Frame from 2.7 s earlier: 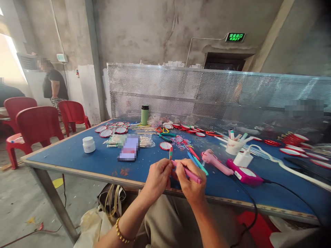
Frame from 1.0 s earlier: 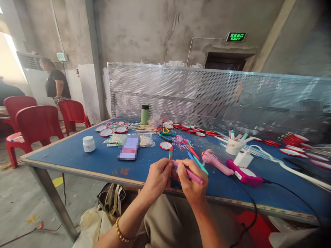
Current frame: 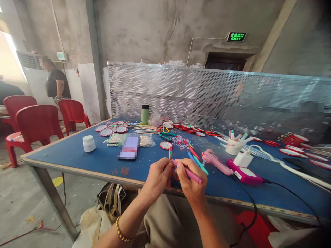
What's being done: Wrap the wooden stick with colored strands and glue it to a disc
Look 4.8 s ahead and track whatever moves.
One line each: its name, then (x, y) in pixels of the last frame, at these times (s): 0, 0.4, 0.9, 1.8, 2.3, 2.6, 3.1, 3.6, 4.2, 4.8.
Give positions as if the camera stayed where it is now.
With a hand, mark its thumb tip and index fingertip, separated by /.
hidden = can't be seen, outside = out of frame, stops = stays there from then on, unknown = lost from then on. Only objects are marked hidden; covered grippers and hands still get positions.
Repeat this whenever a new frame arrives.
pink marker pen: (187, 172) (186, 171) (187, 171) (188, 171) (189, 172) (186, 172) (187, 172) (188, 172) (187, 172) (194, 169)
right hand: (180, 162)/(176, 165) (179, 162)/(175, 165) (180, 161)/(176, 165) (180, 162)/(176, 166) (181, 162)/(177, 165) (179, 163)/(175, 166) (180, 162)/(176, 166) (180, 162)/(176, 166) (179, 162)/(176, 166) (183, 160)/(179, 160)

